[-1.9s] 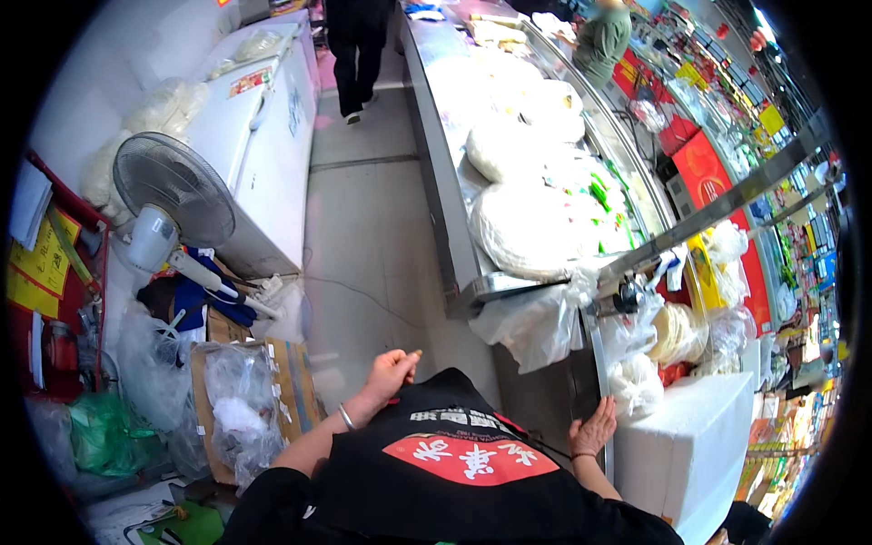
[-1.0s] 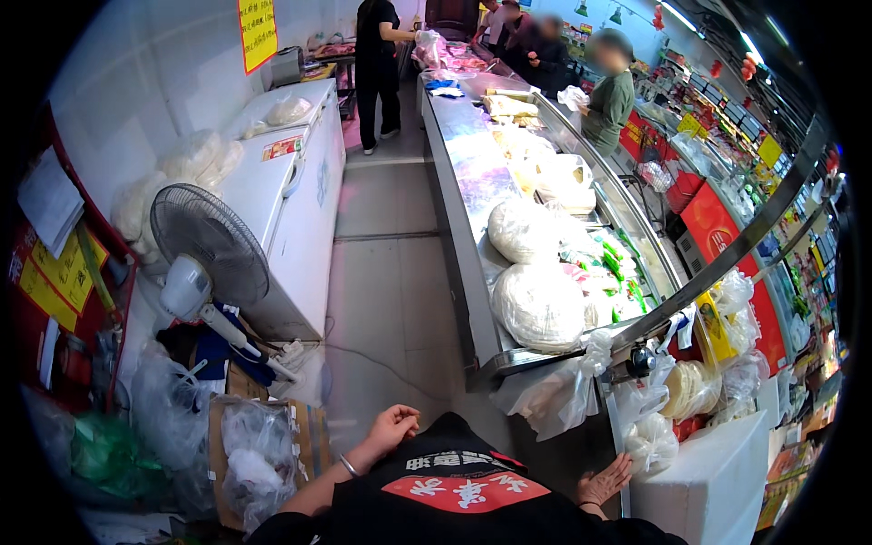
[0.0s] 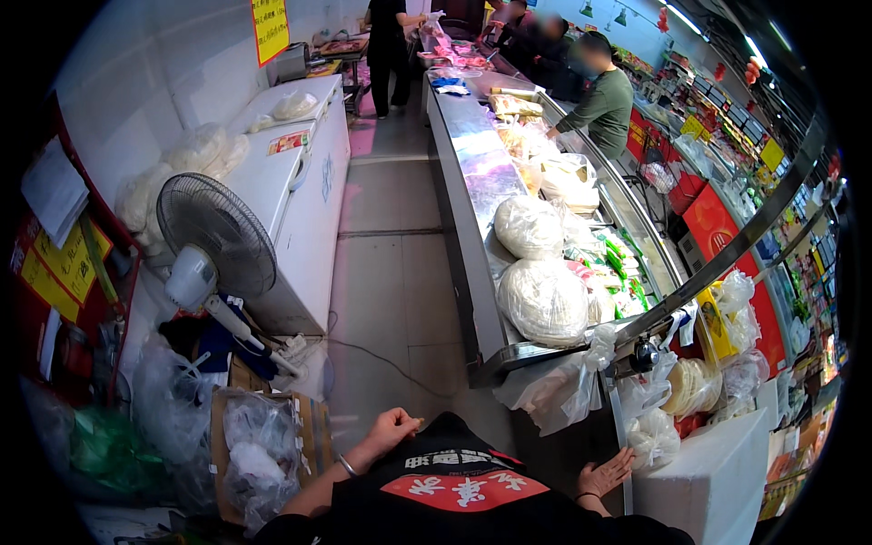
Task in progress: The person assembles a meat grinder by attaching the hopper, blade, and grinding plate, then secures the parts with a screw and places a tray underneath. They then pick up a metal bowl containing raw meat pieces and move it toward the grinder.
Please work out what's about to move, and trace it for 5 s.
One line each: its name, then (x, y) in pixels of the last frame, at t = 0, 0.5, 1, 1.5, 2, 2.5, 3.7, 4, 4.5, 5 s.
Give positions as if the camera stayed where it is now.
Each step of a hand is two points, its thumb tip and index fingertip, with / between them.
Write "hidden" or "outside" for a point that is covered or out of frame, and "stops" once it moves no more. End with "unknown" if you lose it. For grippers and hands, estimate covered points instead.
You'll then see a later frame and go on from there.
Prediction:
left hand: (417, 420)/(412, 427) (427, 423)/(414, 432) (421, 427)/(423, 425) (436, 444)/(441, 434) (471, 447)/(482, 447) (464, 458)/(485, 453) (421, 480)/(435, 467) (431, 480)/(442, 469) (433, 476)/(440, 472) (441, 480)/(446, 472)

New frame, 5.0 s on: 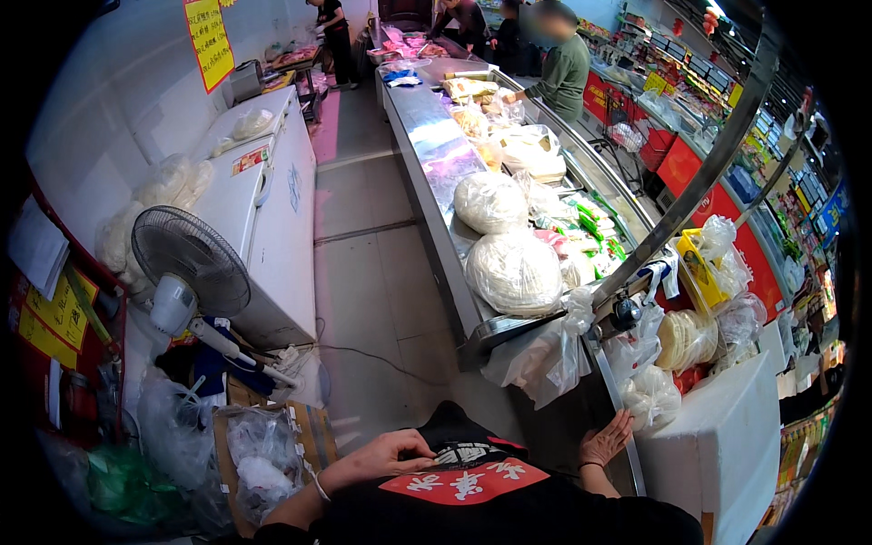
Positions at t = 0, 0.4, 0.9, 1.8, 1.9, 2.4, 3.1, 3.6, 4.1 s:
small yellowish-brown scrap: hidden (430, 451) (432, 442) (484, 483) (494, 489) hidden hidden hidden (554, 469)
left hand: (428, 466)/(432, 457) (424, 451)/(429, 449) (425, 443)/(424, 443) (475, 478)/(498, 455) (496, 488)/(514, 466) (496, 448)/(506, 451) (526, 472)/(530, 477) (544, 477)/(548, 479) (551, 475)/(555, 477)
right hand: (597, 433)/(625, 410) (597, 432)/(625, 410) (597, 432)/(626, 411) (595, 432)/(620, 412) (591, 425)/(617, 406) (623, 434)/(635, 419) (634, 429)/(642, 422) (628, 429)/(633, 420) (627, 429)/(636, 415)

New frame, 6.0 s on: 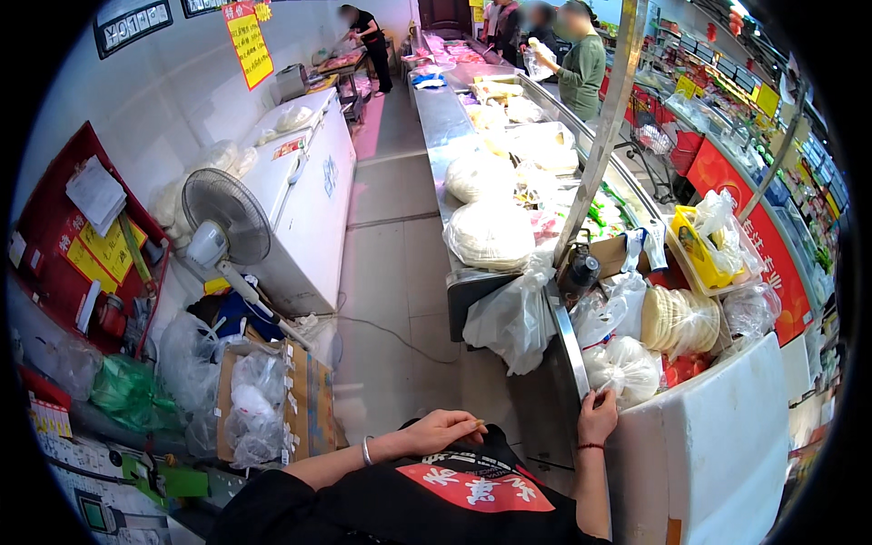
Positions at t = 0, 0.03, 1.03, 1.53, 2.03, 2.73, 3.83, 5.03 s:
small yellowish-brown scrap: (481, 422) (481, 423) (480, 421) (480, 420) (483, 415) (422, 351) (355, 178) (367, 110)
left hand: (474, 423)/(483, 432) (474, 423)/(483, 432) (472, 421)/(482, 429) (474, 422)/(483, 430) (476, 417)/(483, 426) (416, 348)/(409, 357) (353, 177)/(353, 182) (366, 109)/(366, 113)
right hand: (593, 391)/(599, 399) (593, 391)/(599, 399) (595, 395)/(598, 397) (596, 397)/(599, 398) (600, 399)/(600, 396) (483, 295)/(493, 277) (535, 207)/(540, 224) (434, 101)/(437, 97)

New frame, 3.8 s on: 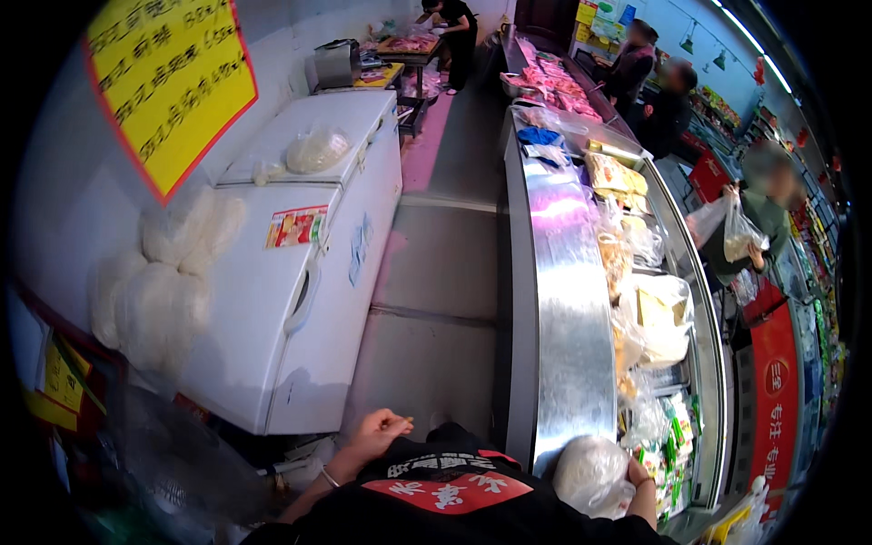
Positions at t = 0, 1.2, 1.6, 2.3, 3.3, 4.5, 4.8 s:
small yellowish-brown scrap: (409, 420) (442, 175) (443, 126) (476, 99) hidden hidden hidden
left hand: (405, 419)/(405, 426) (441, 173)/(440, 180) (442, 125)/(440, 130) (473, 99)/(467, 101) (455, 98)/(455, 101) (452, 105)/(446, 105) (456, 101)/(460, 105)
right hand: (624, 450)/(618, 461) (553, 195)/(558, 187) (512, 128)/(515, 121) (519, 142)/(524, 133) (520, 149)/(529, 140) (515, 145)/(522, 134) (515, 146)/(522, 135)

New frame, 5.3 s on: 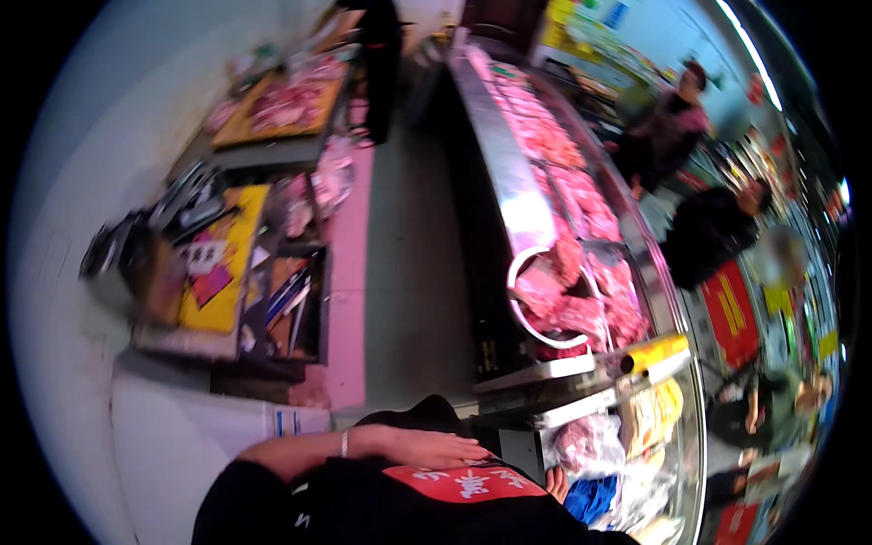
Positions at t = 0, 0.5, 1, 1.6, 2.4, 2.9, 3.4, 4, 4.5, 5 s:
small yellowish-brown scrap: hidden hidden hidden hidden (357, 265) (325, 261) (292, 258) (261, 244) (272, 253) (268, 250)
left hand: (458, 467)/(485, 454) (435, 471)/(460, 463) (457, 484)/(487, 481) (418, 413)/(435, 412) (351, 269)/(351, 285) (319, 261)/(315, 294) (286, 261)/(287, 292) (259, 249)/(264, 244) (270, 257)/(278, 263) (267, 254)/(272, 279)
right hand: (537, 489)/(550, 471) (553, 477)/(556, 467) (550, 481)/(555, 467) (485, 379)/(482, 368) (422, 265)/(416, 262) (404, 264)/(400, 263) (385, 259)/(382, 259) (391, 262)/(388, 263) (397, 269)/(394, 271) (403, 275)/(400, 276)

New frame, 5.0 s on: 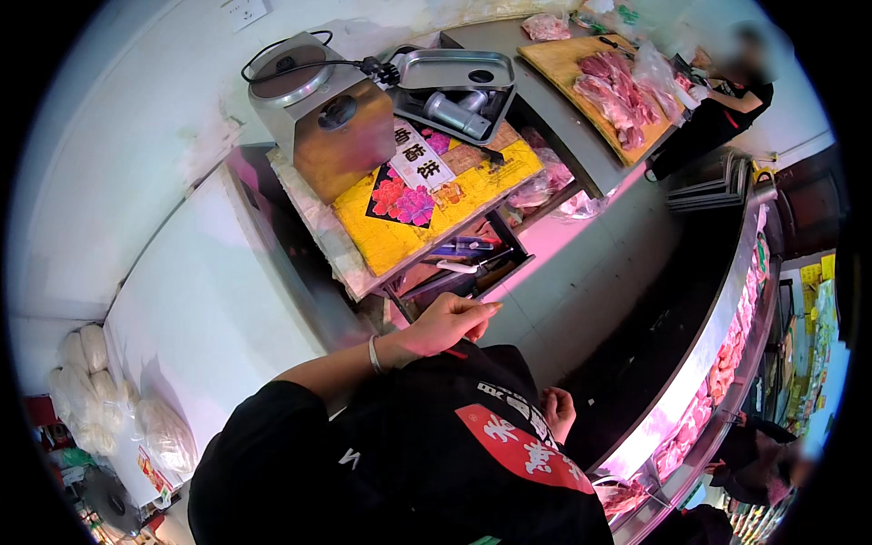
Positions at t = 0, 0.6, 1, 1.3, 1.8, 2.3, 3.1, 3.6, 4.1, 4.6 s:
small yellowish-brown scrap: (499, 305) (505, 320) (509, 329) (511, 335) hidden hidden hidden hidden hidden hidden
left hand: (494, 308)/(473, 335) (494, 327)/(509, 318) (500, 329)/(508, 331) (506, 339)/(497, 350) (520, 330)/(502, 344) (585, 340)/(549, 350) (547, 413)/(549, 414) (553, 431)/(566, 434) (551, 391)/(552, 398) (546, 399)/(546, 400)
right hand: (551, 395)/(549, 392) (545, 409)/(542, 407) (541, 410)/(538, 409) (540, 408)/(538, 406) (550, 404)/(548, 401) (551, 443)/(550, 438) (557, 420)/(556, 417) (557, 416)/(555, 414) (558, 405)/(556, 404) (553, 404)/(551, 404)

